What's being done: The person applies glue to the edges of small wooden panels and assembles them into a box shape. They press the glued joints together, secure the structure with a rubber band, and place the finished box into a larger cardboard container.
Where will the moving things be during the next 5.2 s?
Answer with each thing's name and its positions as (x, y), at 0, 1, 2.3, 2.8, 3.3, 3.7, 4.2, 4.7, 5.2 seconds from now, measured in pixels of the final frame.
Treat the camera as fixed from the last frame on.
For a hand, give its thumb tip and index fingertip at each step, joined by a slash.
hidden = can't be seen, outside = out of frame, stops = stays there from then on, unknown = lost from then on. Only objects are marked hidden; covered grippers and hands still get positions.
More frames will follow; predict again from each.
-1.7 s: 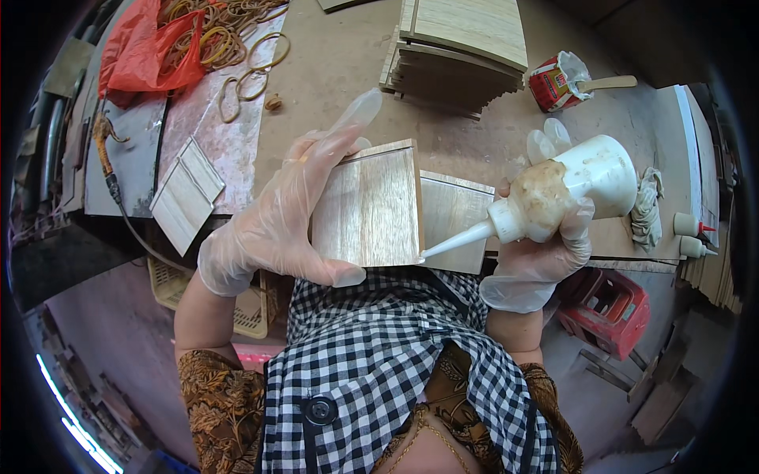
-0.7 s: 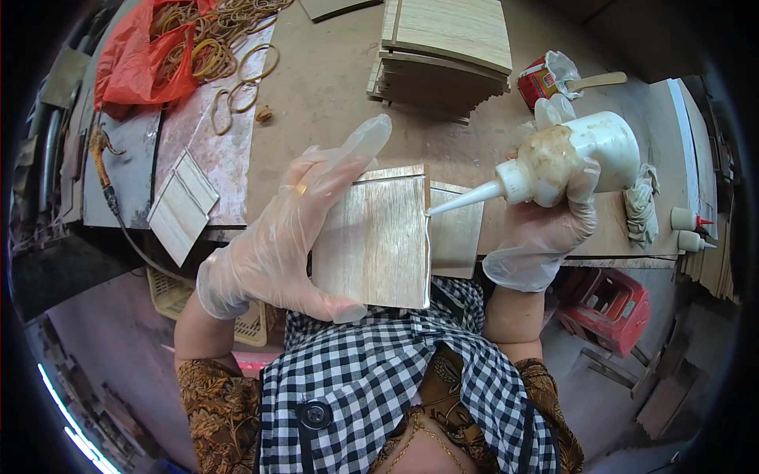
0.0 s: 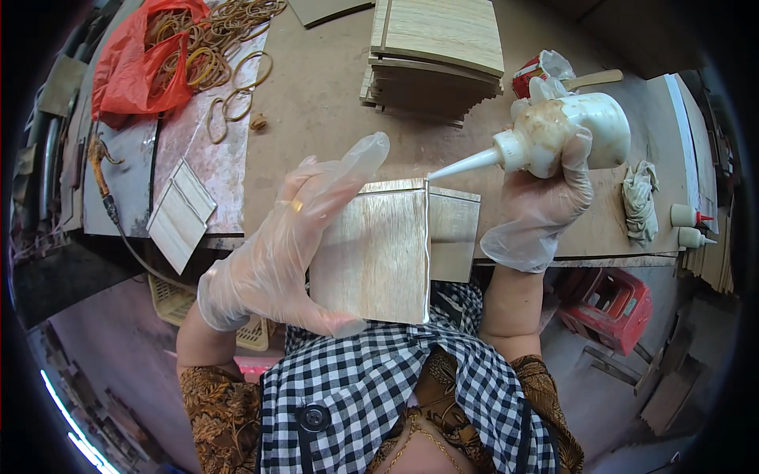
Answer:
white glue bottle with long nozzle: (560, 135) (651, 279) (642, 314) (612, 311) (612, 302) (611, 294) (610, 289) (610, 283) (612, 269)
grooved light wooden panel: (371, 252) (271, 186) stops
grooved light wooden panel: (453, 235) (459, 236) (471, 269) (452, 260) (451, 258) (450, 257) (447, 257) (445, 260) (449, 268)
left hand: (352, 327)/(367, 170) (393, 281)/(449, 178) (428, 323)/(442, 186) (416, 317)/(428, 186) (412, 315)/(432, 190) unknown
right hand: (582, 143)/(570, 101) (656, 260)/(655, 264) (645, 340)/(651, 292) (623, 351)/(624, 242) (619, 338)/(621, 254) (625, 318)/(615, 247) (615, 325)/(618, 254) (614, 311)/(615, 249) (631, 293)/(617, 230)

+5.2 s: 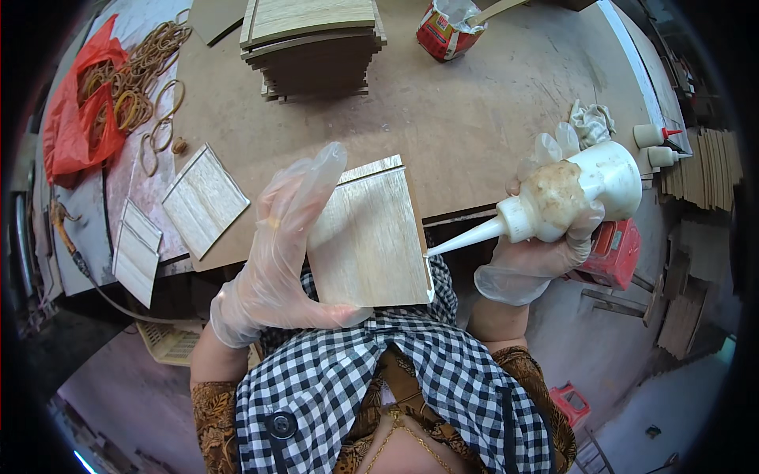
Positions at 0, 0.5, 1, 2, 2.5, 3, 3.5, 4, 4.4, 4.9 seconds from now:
white glue bottle with long nozzle: (567, 194) (560, 164) (551, 136) (548, 99) (553, 93) stops
grooved light wooden panel: (369, 235) (371, 237) (369, 234) (312, 206) (321, 183) stops
thin brown square board: (217, 18) (217, 18) (217, 18) (217, 18) (217, 18) (217, 18) (217, 18) (226, 2) (239, 12) (241, 16)
left hand: (359, 311)/(334, 172) (359, 311)/(342, 172) (358, 311)/(341, 169) (308, 261)/(300, 145) (299, 241)/(279, 123) (184, 210)/(126, 142) (234, 52)/outside (219, 34)/(222, 10) (223, 41)/(220, 7) (224, 55)/outside
right hand: (601, 217)/(568, 155) (586, 183)/(553, 116) (577, 147)/(551, 94) (564, 96)/(553, 75) (568, 103)/(552, 78) (556, 124)/(539, 105) (554, 136)/(530, 113) (540, 128)/(517, 115) (538, 140)/(512, 125) (524, 124)/(499, 110)

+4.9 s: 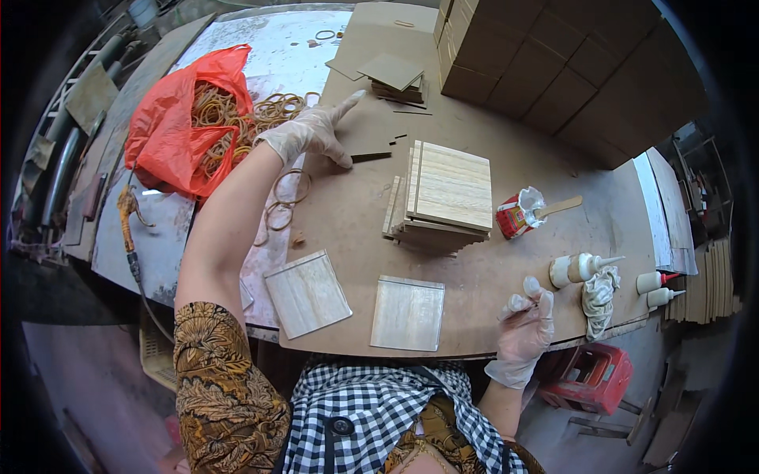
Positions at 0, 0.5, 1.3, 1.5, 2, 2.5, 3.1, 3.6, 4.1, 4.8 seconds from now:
thin brown square board: (365, 133) (358, 113) (463, 287) (445, 282) (432, 279) stops
left hand: (345, 165)/(355, 96) (352, 148)/(342, 87) (381, 309)/(383, 263) (409, 364)/(421, 342) (412, 356)/(419, 338) (411, 358)/(418, 344) stops
right hand: (551, 298)/(538, 288) (539, 292)/(525, 285) (458, 305)/(462, 286) (444, 294)/(449, 282) (430, 290)/(435, 279) (429, 292)/(436, 283) (427, 289)/(433, 278) stops

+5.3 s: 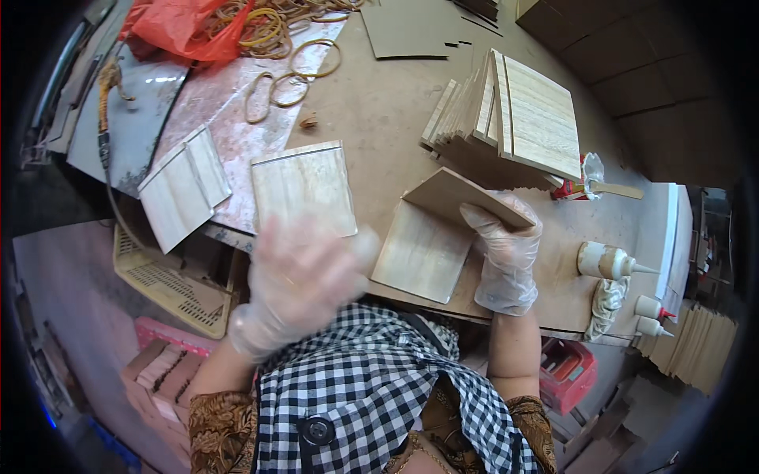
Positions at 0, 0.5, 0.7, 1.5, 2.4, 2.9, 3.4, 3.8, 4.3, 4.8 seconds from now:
grooved light wooden panel: (304, 190) (305, 200) (311, 215) (311, 202) (366, 219) (372, 222) (386, 225) (388, 224) (374, 209) (374, 208)
thin brown square board: (463, 201) (456, 198) (459, 194) (451, 193) (452, 191) (449, 191) stops
left hand: (356, 287)/(355, 245) (282, 251)/(293, 138) (286, 250)/(297, 147) (303, 214)/(300, 177) (360, 232)/(365, 202) (383, 242)/(373, 189) (377, 244)/(399, 211) (379, 242)/(398, 201) (360, 232)/(370, 194) (369, 232)/(366, 208)
right hand: (459, 213)/(468, 195) (450, 207)/(458, 191) (451, 203)/(457, 185) (447, 200)/(452, 182) (447, 199)/(453, 180) (446, 197)/(451, 178) (444, 204)/(449, 186) stops

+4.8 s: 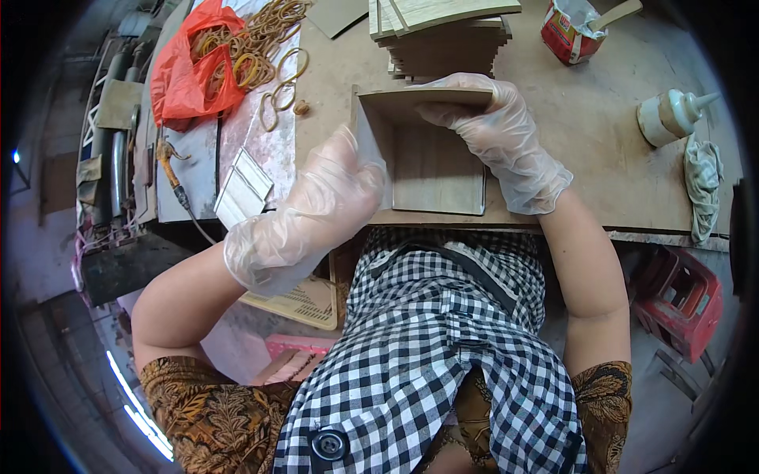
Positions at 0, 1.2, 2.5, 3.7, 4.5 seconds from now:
grooved light wooden panel: (371, 148) (401, 147) (401, 147) (387, 152) (401, 169)
grooved light wooden panel: (238, 201) (238, 203) (502, 243) (509, 159) (511, 169)
left hand: (369, 168)/(369, 152) (276, 224)/(223, 158) (468, 314)/(434, 136) (347, 125)/(379, 92) (362, 147)/(380, 113)
right hand: (421, 116)/(419, 96) (539, 126)/(547, 70) (475, 263)/(485, 202) (500, 186)/(505, 181) (507, 187)/(505, 181)

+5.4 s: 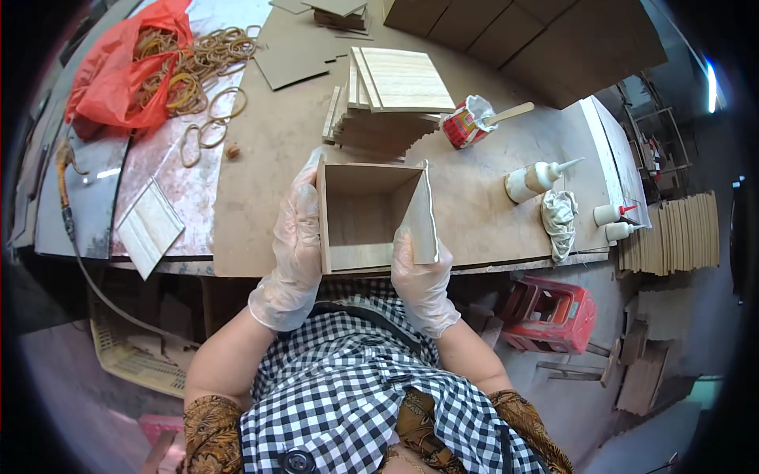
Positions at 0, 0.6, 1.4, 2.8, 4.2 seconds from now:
grooved light wooden panel: (419, 214) (418, 217) (418, 217) (389, 209) (392, 216)
grooved light wooden panel: (149, 229) (149, 229) (191, 240) (322, 220) (324, 221)
left hand: (311, 191)/(329, 158) (176, 255)/(120, 196) (251, 352)/(102, 184) (334, 299)/(302, 151) (334, 298)/(305, 158)
right hand: (401, 234)/(401, 236) (462, 266)/(486, 221) (521, 296)/(533, 241) (392, 268)/(352, 155) (369, 274)/(353, 173)

